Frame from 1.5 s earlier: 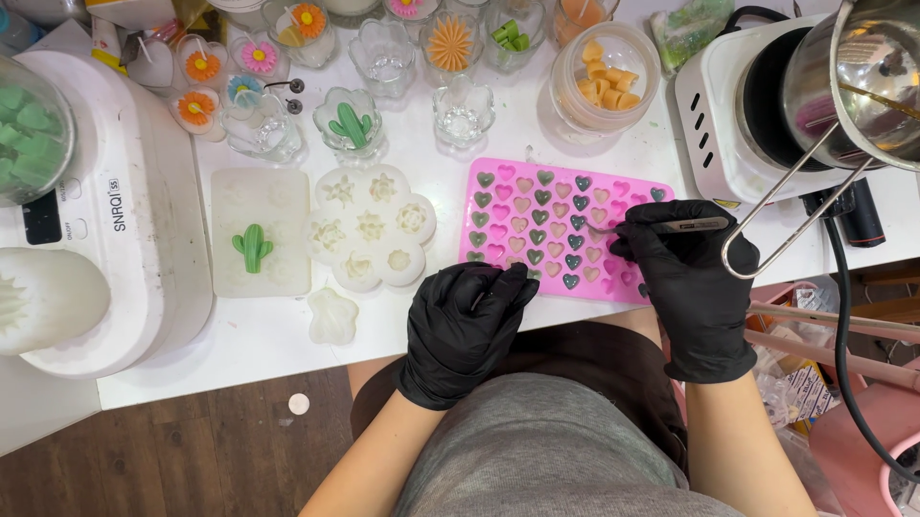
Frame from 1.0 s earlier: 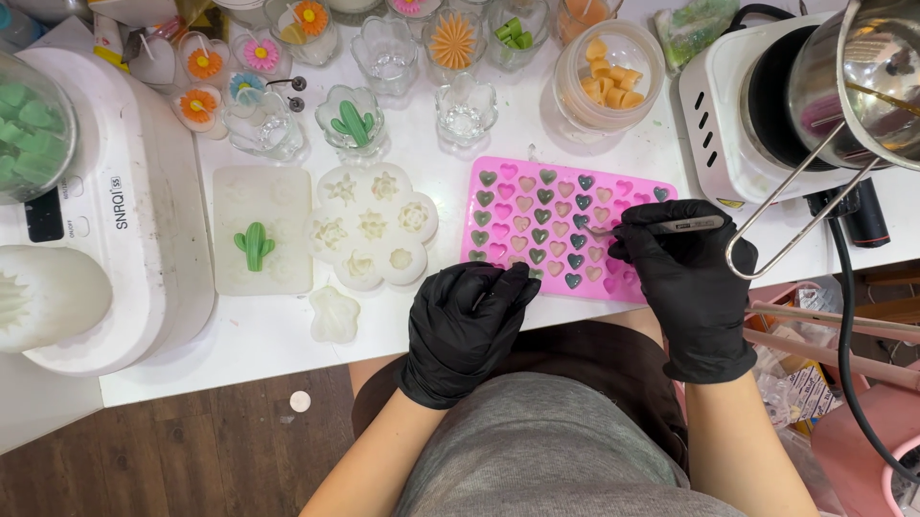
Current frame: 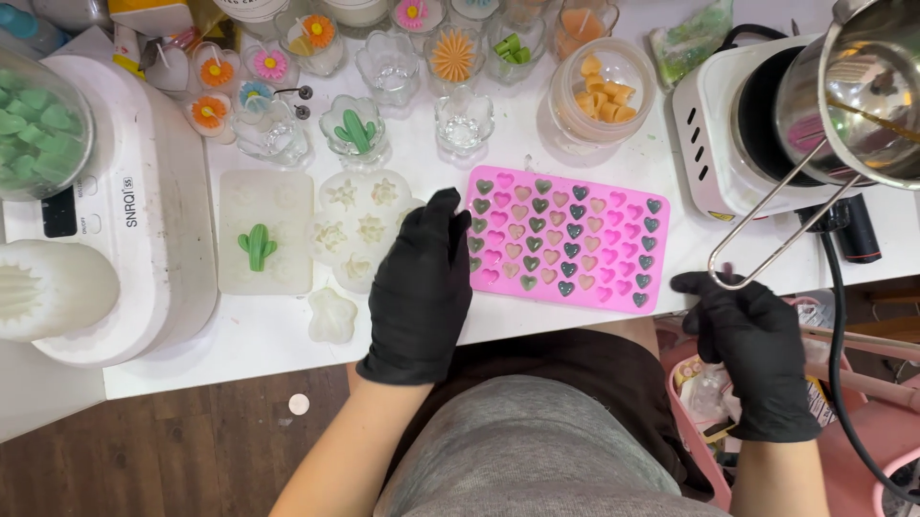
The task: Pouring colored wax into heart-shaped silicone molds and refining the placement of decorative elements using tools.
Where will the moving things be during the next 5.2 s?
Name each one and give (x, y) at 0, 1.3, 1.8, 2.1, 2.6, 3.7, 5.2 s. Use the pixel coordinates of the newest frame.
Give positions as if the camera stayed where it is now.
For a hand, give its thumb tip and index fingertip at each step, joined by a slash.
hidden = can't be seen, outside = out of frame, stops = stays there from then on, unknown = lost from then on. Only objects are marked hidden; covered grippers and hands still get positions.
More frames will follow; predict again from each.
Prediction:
pink silicone heart mold: (563, 238) (529, 250) (523, 274) stops
curved metal tweezers: hidden hidden (503, 240) (504, 250) hidden (485, 217) outside
left hand: (466, 228)/(455, 196) (430, 287)/(424, 264) (489, 358)/(429, 241) (491, 347)/(416, 239) (495, 347)/(403, 236) (495, 342)/(425, 236) (482, 343)/(411, 235)
right hand: (718, 289)/(692, 290) (615, 215)/(610, 212) (500, 253)/(488, 237) (482, 240)/(472, 225) (446, 228)/(436, 223) (479, 221)/(467, 219) outside

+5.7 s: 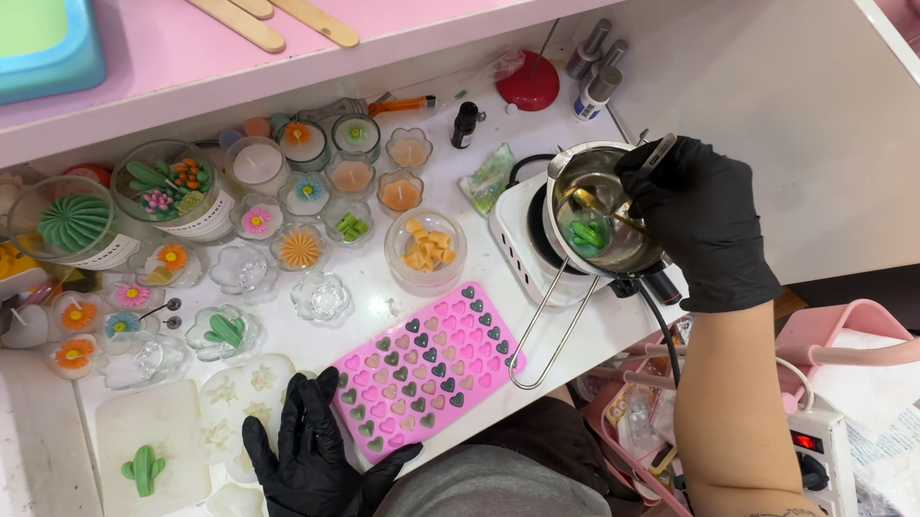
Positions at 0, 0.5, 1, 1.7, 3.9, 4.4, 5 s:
curved metal tweezers: (641, 175) (629, 179) (670, 190) (539, 310) (537, 289) stops
left hand: (410, 449)/(305, 384) (412, 448)/(305, 389) (414, 446)/(305, 382) (413, 444)/(310, 378) (488, 306)/(495, 279) (509, 309)/(524, 279) (575, 294)/(607, 298)
right hand: (632, 176)/(635, 162) (622, 190)/(624, 170) (680, 198)/(681, 169) (569, 352)/(550, 321) unknown

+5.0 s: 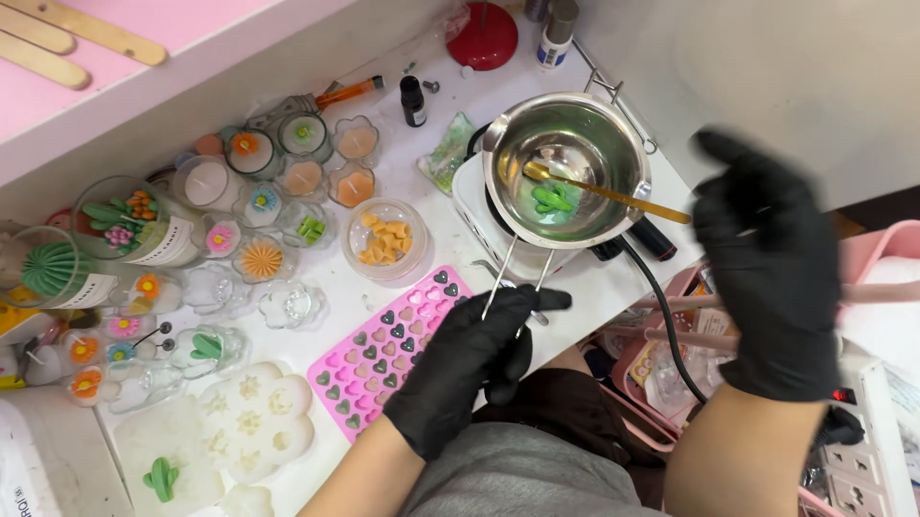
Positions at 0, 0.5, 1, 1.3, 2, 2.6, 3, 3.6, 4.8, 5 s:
long gold stirring spoon: (609, 194) (584, 178) (624, 209) (623, 208) (620, 185) (620, 188) (622, 188) (620, 195) (604, 192) (604, 192)
left hand: (517, 300)/(559, 296) (528, 327)/(570, 329) (532, 331)/(568, 336) (533, 332)/(571, 337) (534, 323)/(577, 332) (535, 321)/(576, 330) (534, 321)/(576, 330) (536, 324)/(578, 330) (531, 319)/(573, 325) (523, 314)/(570, 326)
right hand: (721, 201)/(730, 159) (629, 185)/(630, 153) (680, 201)/(679, 195) (668, 200)/(666, 202) (651, 176)/(639, 176) (652, 175)/(642, 176) (655, 170)/(652, 178) (654, 179)/(651, 183) (600, 261)/(636, 226) (606, 259)/(621, 232)

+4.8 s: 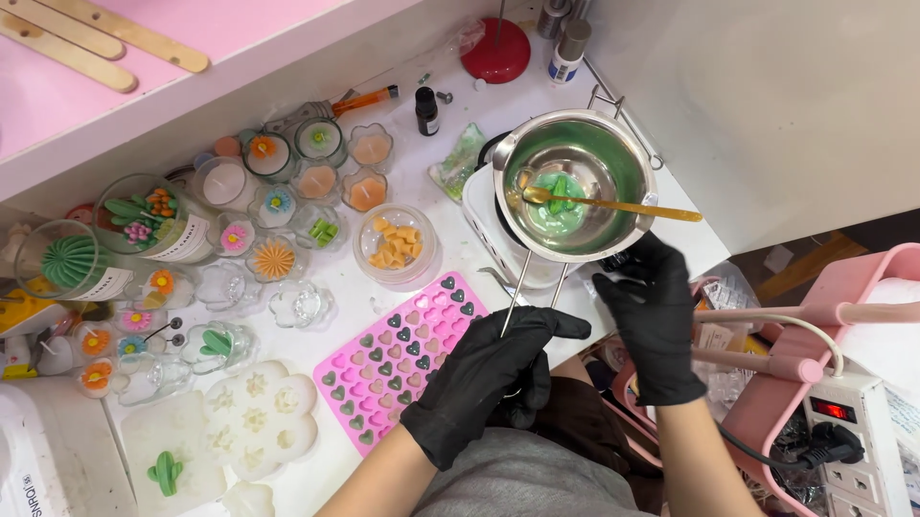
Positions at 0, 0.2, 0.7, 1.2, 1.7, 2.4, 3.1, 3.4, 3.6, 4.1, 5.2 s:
steel melting pot with wire handle: (574, 185) (574, 185) (574, 185) (565, 181) (572, 190) (578, 195) (574, 200) (585, 206) (597, 211) (591, 202) (574, 196)
long gold stirring spoon: (614, 205) (614, 205) (614, 205) (644, 182) (663, 191) (647, 207) (661, 222) (685, 212) (687, 218) (650, 229) (690, 203)
left hand: (541, 326)/(582, 333) (534, 321)/(578, 334) (539, 317)/(581, 324) (558, 311)/(579, 309) (544, 336)/(567, 315) (550, 334)/(567, 312) (548, 312)/(580, 314) (562, 327)/(585, 324) (567, 344)/(580, 326) (563, 335)/(570, 312) (510, 322)/(552, 310)
right hand: (606, 273)/(642, 240) (611, 272)/(627, 246) (690, 241)/(644, 252) (700, 188)/(695, 161) (760, 191)/(728, 189) (723, 192)/(698, 194) (713, 219)/(711, 223) (752, 199)/(733, 199) (758, 198)/(734, 204) (715, 211)/(694, 211) (718, 201)/(727, 191)

